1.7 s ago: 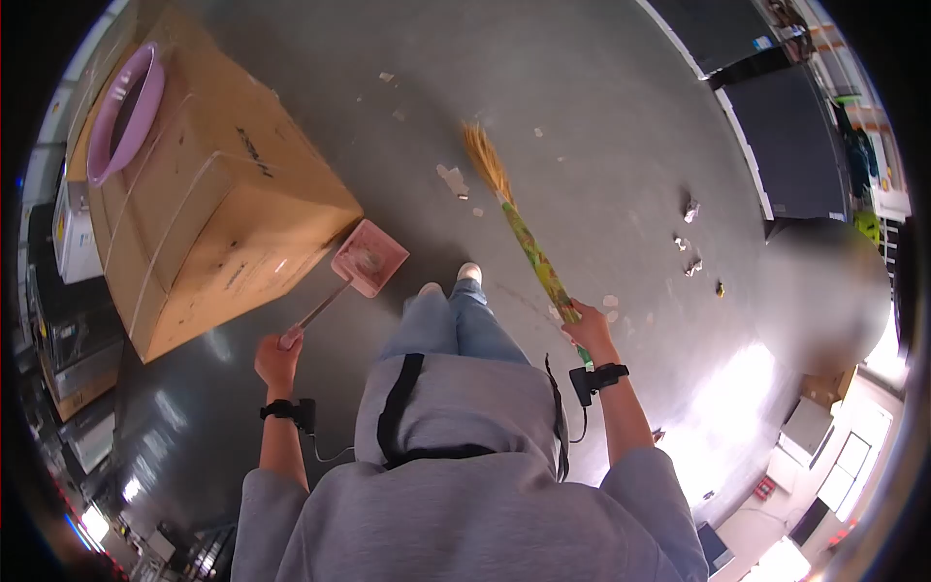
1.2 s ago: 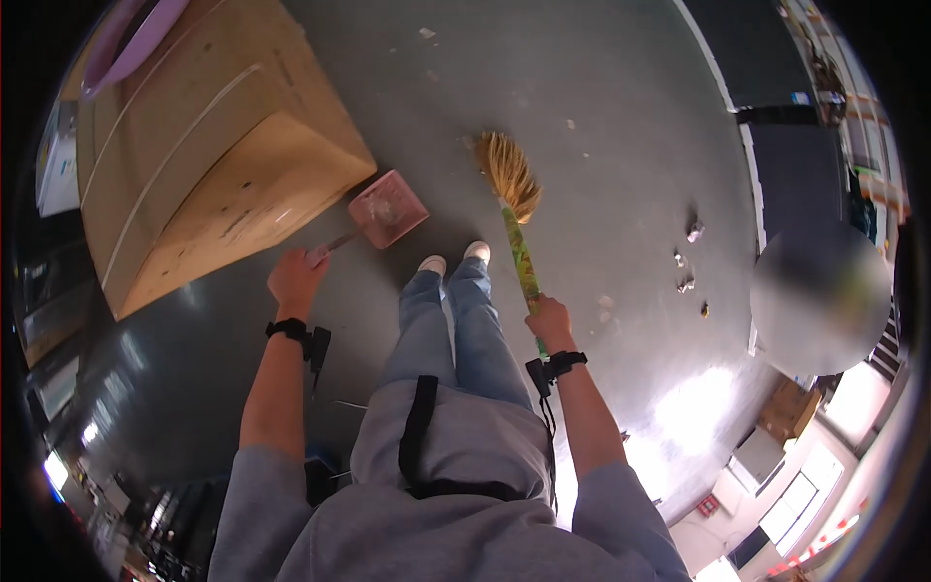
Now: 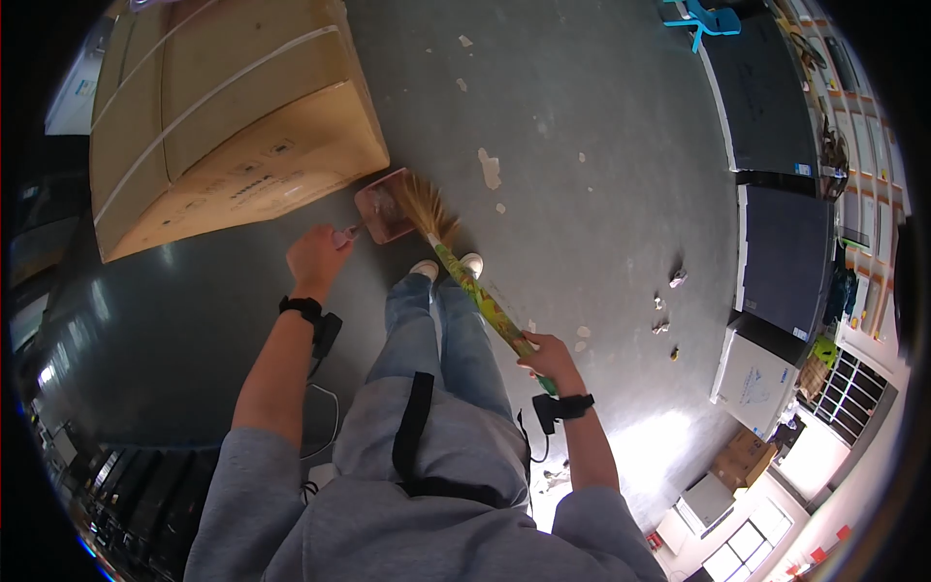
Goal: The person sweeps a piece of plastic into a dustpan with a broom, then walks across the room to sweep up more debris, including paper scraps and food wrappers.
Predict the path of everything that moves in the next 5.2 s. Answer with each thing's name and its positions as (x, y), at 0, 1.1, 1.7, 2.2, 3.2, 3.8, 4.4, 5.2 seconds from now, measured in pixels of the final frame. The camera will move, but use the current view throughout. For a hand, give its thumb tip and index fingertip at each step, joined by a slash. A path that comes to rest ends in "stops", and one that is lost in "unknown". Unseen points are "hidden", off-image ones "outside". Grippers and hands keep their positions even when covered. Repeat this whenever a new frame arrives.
straw broom with green-yellow handle: (457, 271) (459, 277) (552, 241) (456, 267) (640, 259) (671, 248) (616, 216) (619, 211)
pink long-handled dustpan: (384, 208) (391, 200) (408, 210) (395, 211) (502, 184) (601, 172) (593, 145) (593, 137)
small clear plastic piece: (384, 208) hidden (404, 208) (438, 198) (499, 181) (599, 171) (596, 156) (592, 136)
left hand: (348, 240)/(332, 240) (350, 237)/(332, 237) (349, 236)/(328, 240) (351, 231)/(330, 235) (412, 227)/(380, 230) (549, 161)/(533, 150) (555, 159)/(541, 149) (566, 164)/(556, 151)
right hand: (521, 362)/(523, 328) (520, 364)/(517, 333) (552, 316)/(560, 301) (500, 354)/(498, 327) (634, 346)/(643, 328) (666, 312)/(670, 300) (637, 304)/(634, 286) (628, 287)/(626, 276)

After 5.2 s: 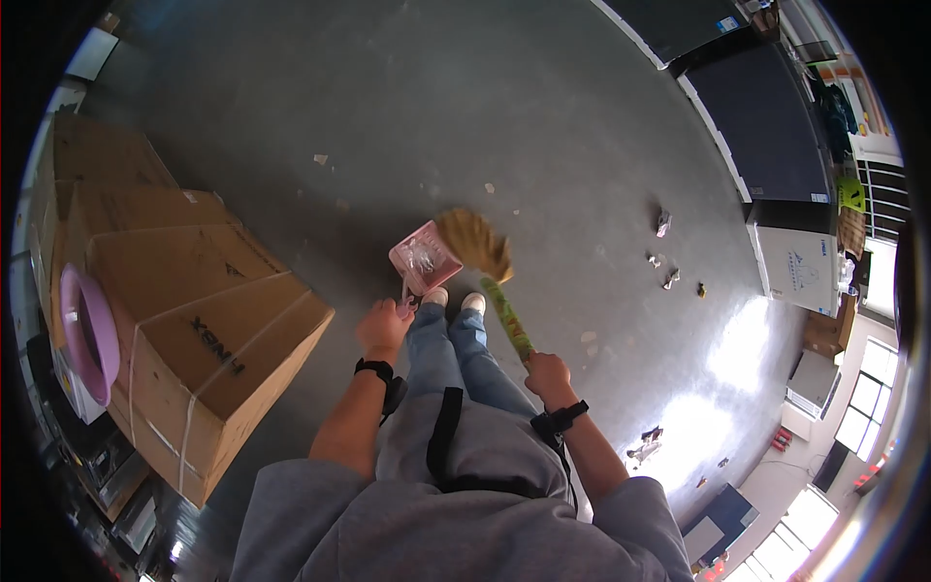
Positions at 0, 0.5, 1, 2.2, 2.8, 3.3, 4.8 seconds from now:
straw broom with green-yellow handle: (499, 300) (533, 328) (557, 334) (560, 337) (618, 397) (588, 427) (629, 402)
pink long-handled dustpan: (423, 259) (442, 262) (479, 274) (548, 292) (555, 307) (587, 319) (656, 322)
small clear plastic piece: (422, 258) (442, 262) (479, 272) hidden (556, 306) (588, 318) (658, 321)
left hand: (409, 312)/(392, 313) (403, 309)/(384, 310) (403, 307)/(379, 311) (502, 261)/(495, 246) (509, 266)/(499, 249) (579, 264)/(570, 245) (673, 267)/(677, 252)
right hand: (533, 379)/(533, 362) (574, 420)/(578, 391) (539, 399)/(548, 384) (535, 399)/(535, 386) (594, 452)/(594, 440) (554, 475)/(554, 464) (601, 430)/(583, 434)

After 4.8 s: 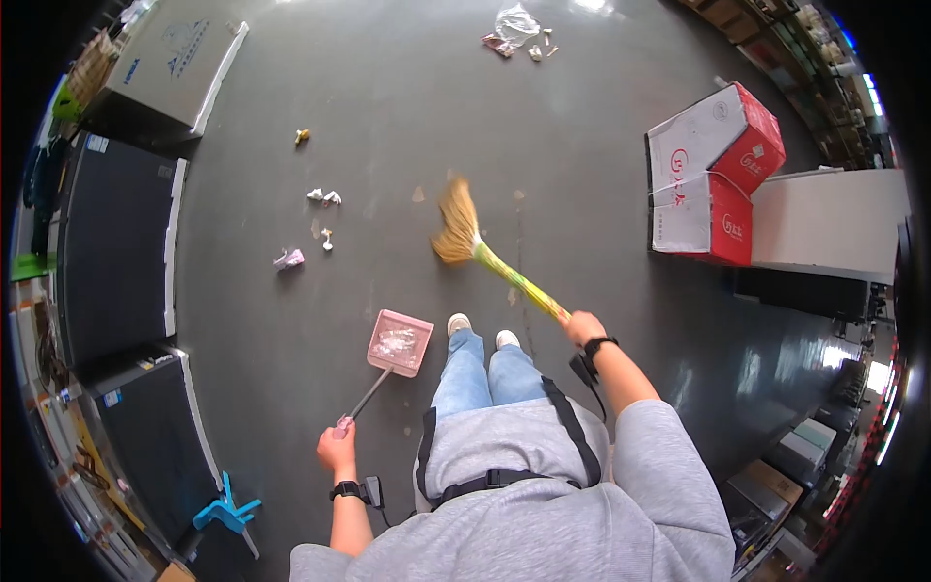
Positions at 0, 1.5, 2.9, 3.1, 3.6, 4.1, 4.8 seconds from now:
straw broom with green-yellow handle: (503, 269) (551, 159) (608, 284) (622, 308) (600, 254) (613, 276) (660, 349)
pink long-handled dustpan: (399, 343) (439, 163) (452, 163) (485, 159) (531, 170) (541, 183) (641, 203)
small clear plastic piece: (396, 343) (441, 161) (455, 163) (486, 160) (532, 169) (542, 182) (644, 203)
left hand: (351, 424)/(340, 438) (317, 223)/(299, 233) (331, 178)/(309, 174) (377, 169)/(355, 163) (422, 158)/(406, 145) (432, 160)/(418, 145) (596, 177)/(590, 162)
right hand: (559, 314)/(572, 333) (589, 217)/(595, 238) (604, 359)/(585, 374) (612, 384)/(593, 402) (621, 351)/(619, 368) (638, 353)/(635, 371) (650, 438)/(644, 460)

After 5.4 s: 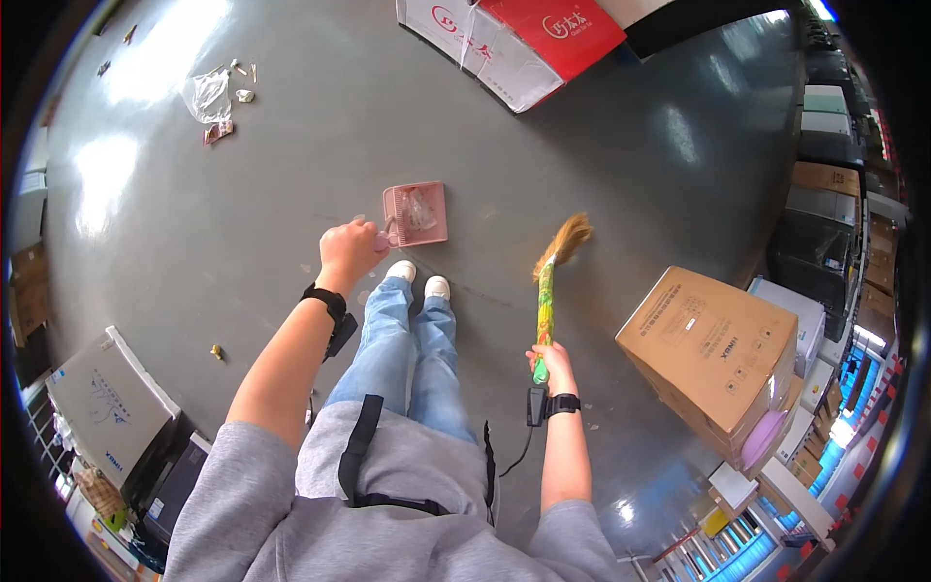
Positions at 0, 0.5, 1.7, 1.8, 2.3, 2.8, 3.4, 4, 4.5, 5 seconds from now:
straw broom with green-yellow handle: (545, 295) (475, 291) (491, 298) (502, 296) (463, 309) (529, 308) (409, 292) (490, 284) (395, 264) (401, 254)
pink long-handled dustpan: (415, 214) (416, 209) (397, 209) (399, 209) (396, 218) (371, 223) (358, 222) (334, 213) (319, 209) (300, 213)
small clear plastic piece: (416, 211) (418, 205) (398, 205) (400, 205) (395, 213) (374, 220) (353, 221) (334, 210) (322, 205) (302, 209)
left hand: (382, 246)/(368, 242) (393, 242)/(373, 242) (391, 235)/(377, 240) (392, 235)/(379, 241) (384, 239)/(368, 237) (328, 238)/(312, 237) (323, 232)/(310, 233) (266, 242)/(251, 244) stops
right hand: (531, 347)/(535, 347) (486, 384)/(498, 356) (519, 434)/(531, 397) (512, 426)/(528, 391) (502, 422)/(508, 387) (529, 409)/(541, 382) (461, 389)/(461, 361) (510, 371)/(512, 346) (425, 340)/(424, 319) (479, 358)/(479, 324)

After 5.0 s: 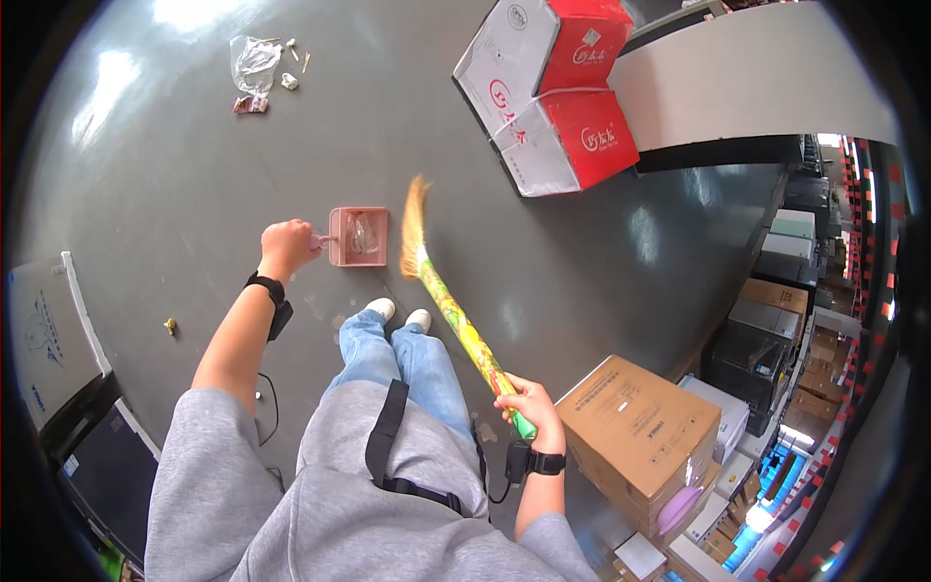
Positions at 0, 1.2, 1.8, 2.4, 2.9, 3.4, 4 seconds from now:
straw broom with green-yellow handle: (448, 306) (470, 214) (376, 309) (352, 377) (374, 292) (300, 296) (157, 355)
pink long-handled dustpan: (358, 237) (319, 302) (296, 348) (301, 380) (301, 390) (207, 441) (159, 433)
small clear plastic piece: (361, 234) (318, 300) (294, 346) (301, 380) (300, 390) (207, 441) (159, 434)
left hand: (313, 244)/(302, 241) (313, 396)/(303, 410) (313, 410)/(305, 421) (315, 412)/(309, 421) (318, 458)/(319, 471) (273, 503)/(285, 516) (191, 467)/(204, 474)
right hand: (500, 400)/(497, 374) (503, 262)/(504, 256) (439, 342)/(439, 330) (434, 364)/(427, 358) (471, 296)/(456, 285) (366, 289)/(360, 283) (188, 356)/(182, 331)

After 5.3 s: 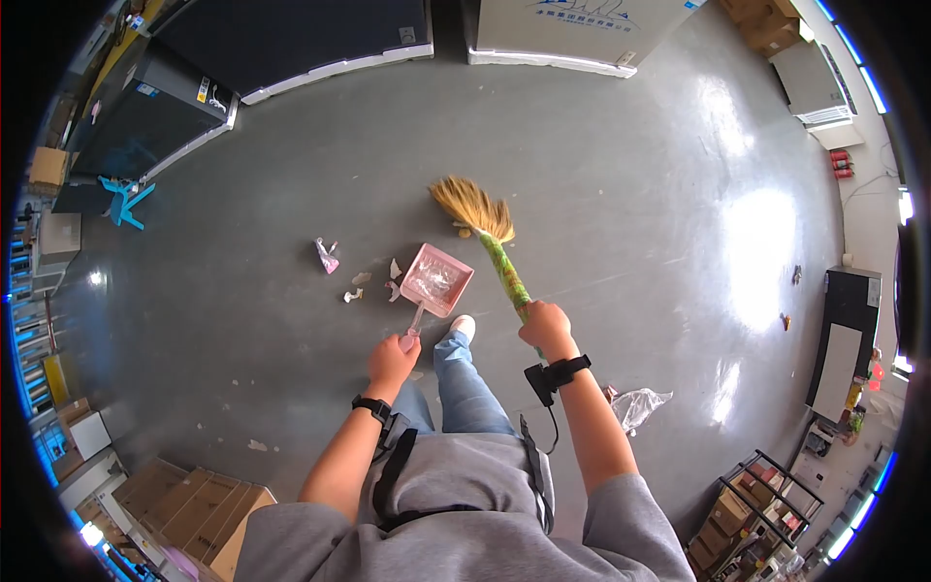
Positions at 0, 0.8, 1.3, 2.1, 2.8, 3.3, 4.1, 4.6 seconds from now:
straw broom with green-yellow handle: (502, 265) (540, 331) (535, 446) (515, 511) (613, 485) (656, 487) (738, 460) (784, 423)
pink long-handled dustpan: (436, 281) (451, 295) (456, 331) (458, 352) (592, 375) (689, 348) (761, 319) (804, 326)
small clear plastic piece: (433, 281) (447, 293) (449, 331) (451, 352) (587, 376) (687, 347) (761, 317) (805, 322)
yellow food scrap: (464, 230) (446, 281) (444, 276) (446, 272) (520, 260) (604, 262) (675, 270) (728, 274)
red food wrapper: (610, 394) (610, 394) (610, 394) (610, 394) (612, 376) (643, 328) (643, 328) hidden
clear plastic bag: (637, 407) (637, 407) (637, 407) (637, 407) (637, 407) (710, 459) (629, 391) (629, 391)
left hand: (418, 340)/(402, 348) (408, 335)/(391, 341) (405, 331)/(390, 330) (394, 336)/(395, 318) (519, 384)/(512, 367) (654, 337)/(648, 324) (752, 298)/(746, 290) (808, 303)/(804, 295)
right hand: (530, 331)/(530, 316) (568, 426)/(573, 396) (500, 504)/(513, 490) (462, 542)/(473, 535) (586, 504)/(586, 499) (624, 521)/(626, 513) (719, 496)/(716, 488) (772, 440)/(770, 437)

